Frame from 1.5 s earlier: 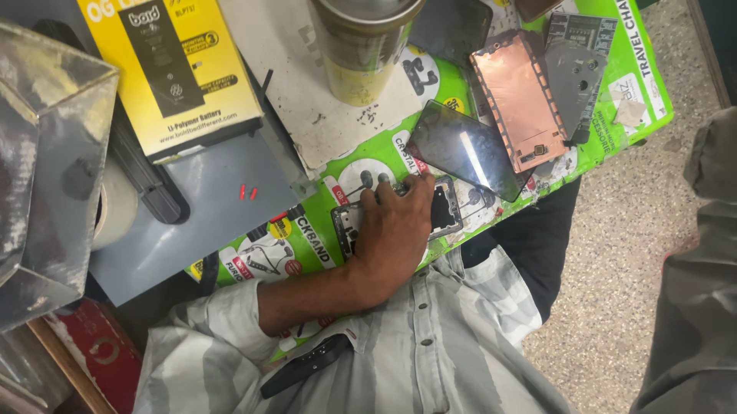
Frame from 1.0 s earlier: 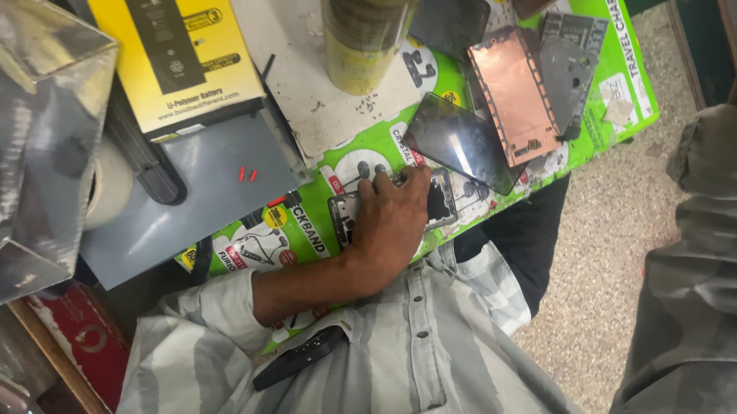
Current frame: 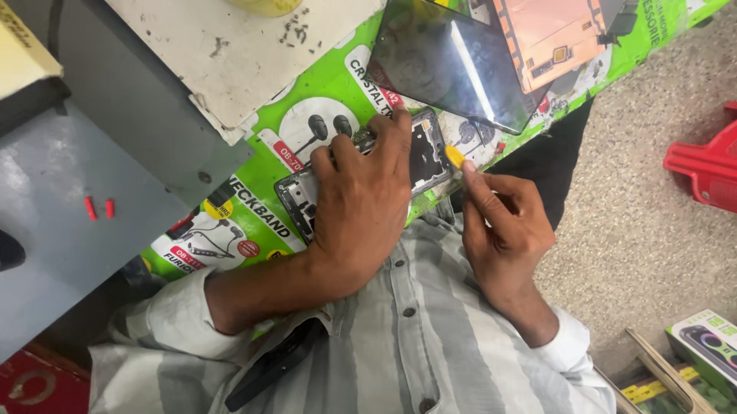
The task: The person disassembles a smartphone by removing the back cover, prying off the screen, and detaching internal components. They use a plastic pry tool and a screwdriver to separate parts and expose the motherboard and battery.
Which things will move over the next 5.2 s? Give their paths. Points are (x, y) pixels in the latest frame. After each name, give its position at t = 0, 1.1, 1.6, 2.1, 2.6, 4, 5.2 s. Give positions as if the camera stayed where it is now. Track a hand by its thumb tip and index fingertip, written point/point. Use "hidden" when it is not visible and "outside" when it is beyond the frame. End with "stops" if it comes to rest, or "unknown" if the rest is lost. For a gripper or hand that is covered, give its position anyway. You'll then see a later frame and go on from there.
yellow cleaning brush: (474, 179) (470, 187) (451, 134) (483, 194) (466, 177) (465, 150) (483, 166)
right hand: (469, 190)/(470, 166) (452, 180)/(454, 149) (453, 174)/(456, 151) (474, 199)/(481, 191) (450, 177)/(454, 158) (451, 184)/(461, 172) (450, 187)/(454, 169)

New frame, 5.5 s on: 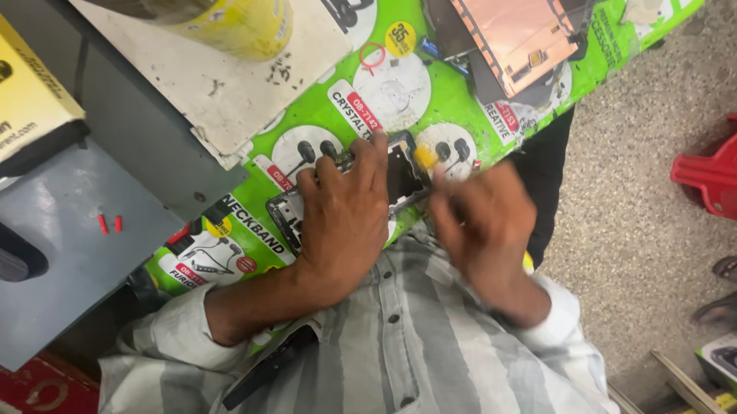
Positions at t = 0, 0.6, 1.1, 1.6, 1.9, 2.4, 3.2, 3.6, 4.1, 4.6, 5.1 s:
opened smartphone chassis: (349, 193) (348, 194) (345, 203) (375, 216) (380, 232) (367, 214) (377, 199) (389, 204) (391, 207) (397, 206) (402, 210)
yellow cleaning brush: (447, 182) (443, 170) (574, 61) (505, 7) outside hidden hidden hidden hidden hidden hidden
green phone motherboard: hidden hidden hidden (384, 250) (392, 263) (390, 235) (396, 221) (408, 226) (412, 230) (467, 181) (494, 172)
left hand: (369, 190)/(372, 135) (371, 191)/(373, 135) (374, 212)/(382, 138) (382, 254)/(443, 172) (385, 271)/(452, 194) (325, 190)/(438, 150) (307, 134)/(434, 123) (331, 135)/(442, 145) (344, 156)/(437, 154) (352, 154)/(449, 165) (365, 170)/(447, 168)
right hand: (434, 190)/(439, 175) (431, 192)/(435, 183) (546, 93)/(555, 96) (519, 7)/outside (620, 122)/(636, 103) (543, 170)/(553, 167) (515, 168)/(525, 166) (467, 202)/(476, 199) (454, 200)/(460, 219) (498, 189)/(507, 178) (519, 194)/(520, 189)

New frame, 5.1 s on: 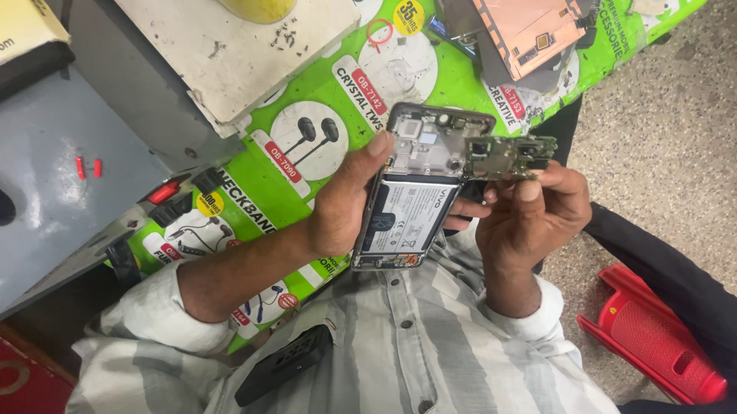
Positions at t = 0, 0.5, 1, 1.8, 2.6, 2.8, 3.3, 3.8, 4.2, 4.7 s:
green phone motherboard: (509, 158) (511, 155) (478, 154) (451, 162) (446, 165) (443, 164) (439, 155) (437, 146) (426, 161) (427, 167)
left hand: (386, 141)/(467, 148) (446, 184)/(460, 176) (447, 182)/(469, 180) (444, 198)/(469, 184) (445, 199)/(465, 184) (442, 198)/(463, 184) (436, 185)/(458, 175) (436, 170)/(460, 166) (433, 179)/(439, 163) (435, 185)/(427, 145)
right hand: (533, 182)/(533, 177) (523, 188)/(527, 182) (521, 174)/(528, 164) (498, 163)/(509, 152) (493, 161)/(506, 159) (491, 159)/(505, 158) (473, 168)/(474, 156) (484, 168)/(477, 158) (465, 174)/(464, 166) (456, 176)/(460, 167)

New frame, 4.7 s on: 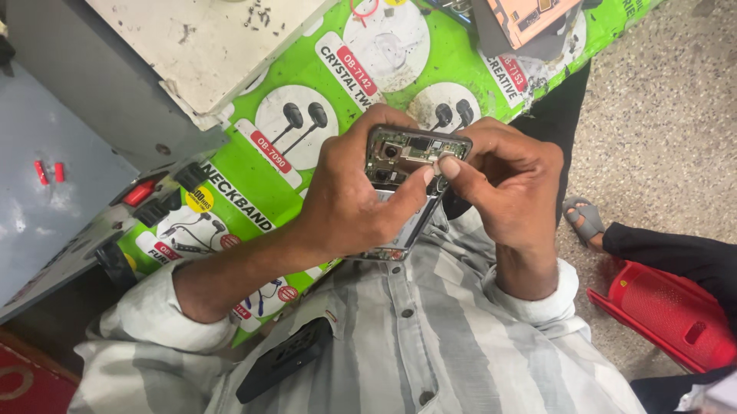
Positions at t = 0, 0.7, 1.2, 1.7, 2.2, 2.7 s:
opened smartphone chassis: (409, 192) (401, 183) (396, 182) (391, 185) (389, 183) (398, 185)
green phone motherboard: (417, 156) (409, 144) (404, 142) (398, 139) (400, 133) (414, 144)
left hand: (426, 174)/(415, 134) (420, 156)/(406, 131) (415, 153)/(400, 128) (410, 148)/(398, 132) (410, 144)/(402, 125) (425, 152)/(418, 139)
right hand: (448, 164)/(452, 155) (429, 180)/(435, 154) (422, 168)/(428, 149) (412, 174)/(420, 145) (408, 164)/(415, 136) (410, 174)/(415, 138)

